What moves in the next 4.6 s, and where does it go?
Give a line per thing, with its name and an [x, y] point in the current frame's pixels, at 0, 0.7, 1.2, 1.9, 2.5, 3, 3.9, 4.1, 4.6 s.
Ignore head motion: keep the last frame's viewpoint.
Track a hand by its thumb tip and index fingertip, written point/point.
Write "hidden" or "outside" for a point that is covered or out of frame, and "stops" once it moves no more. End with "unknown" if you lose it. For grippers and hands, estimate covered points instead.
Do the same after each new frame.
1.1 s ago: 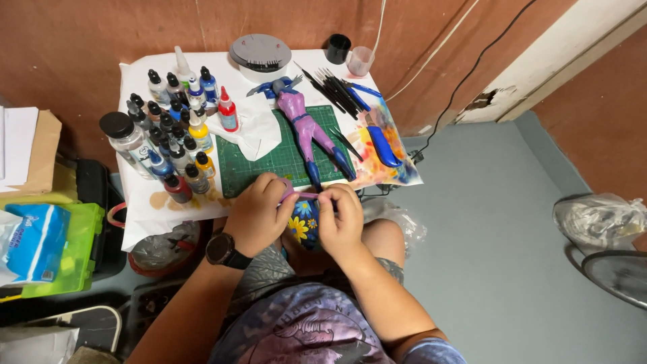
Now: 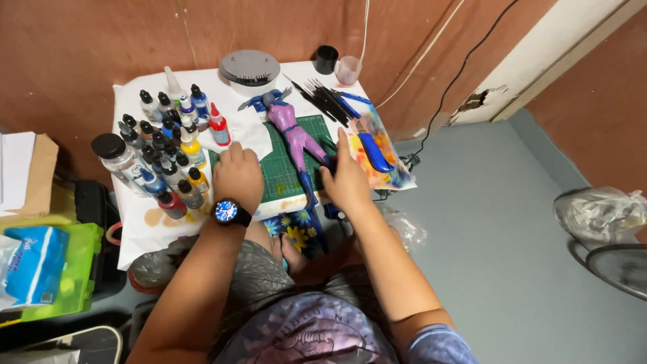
blue and purple humanoid figurine: [291, 131] [297, 161] [297, 168] [286, 171] [287, 180] [288, 181] [292, 191] [293, 190] [299, 206]
strip of purple masking tape: hidden [351, 175] [360, 192] [348, 212] [342, 205] [339, 204] [344, 207] [344, 206] [353, 203]
left hand: [260, 170]/[250, 162] [301, 162]/[309, 149] [310, 167]/[311, 157] [296, 173]/[285, 159] [299, 182]/[286, 165] [301, 182]/[288, 166] [310, 201]/[291, 173] [312, 202]/[291, 174] [325, 226]/[300, 185]
right hand: [323, 172]/[342, 132] [339, 201]/[357, 163] [358, 200]/[361, 180] [349, 210]/[355, 203] [343, 203]/[352, 196] [342, 204]/[360, 194] [350, 203]/[356, 201] [352, 202]/[357, 203] [353, 204]/[366, 196]

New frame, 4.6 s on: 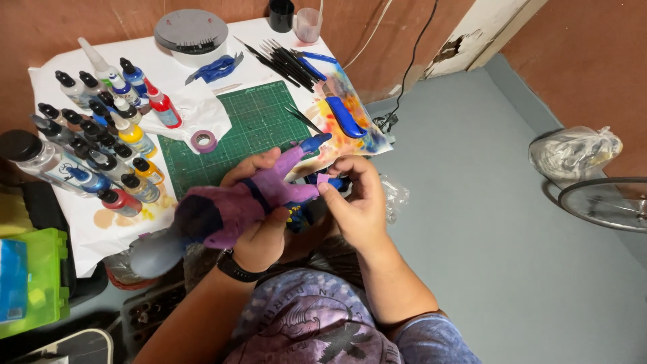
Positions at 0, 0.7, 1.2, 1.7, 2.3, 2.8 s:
blue and purple humanoid figurine: [256, 195] [269, 167] [292, 151] [295, 144] [302, 142] [302, 135]
left hand: [288, 215]/[257, 171] [296, 176]/[275, 151] [310, 157]/[285, 140] [295, 150]/[291, 131] [296, 158]/[298, 131] [295, 163]/[281, 132]
right hand: [323, 182]/[336, 171] [315, 200]/[315, 184] [312, 204]/[320, 210] [327, 193]/[315, 201] [324, 192]/[313, 194] [326, 185]/[314, 179]

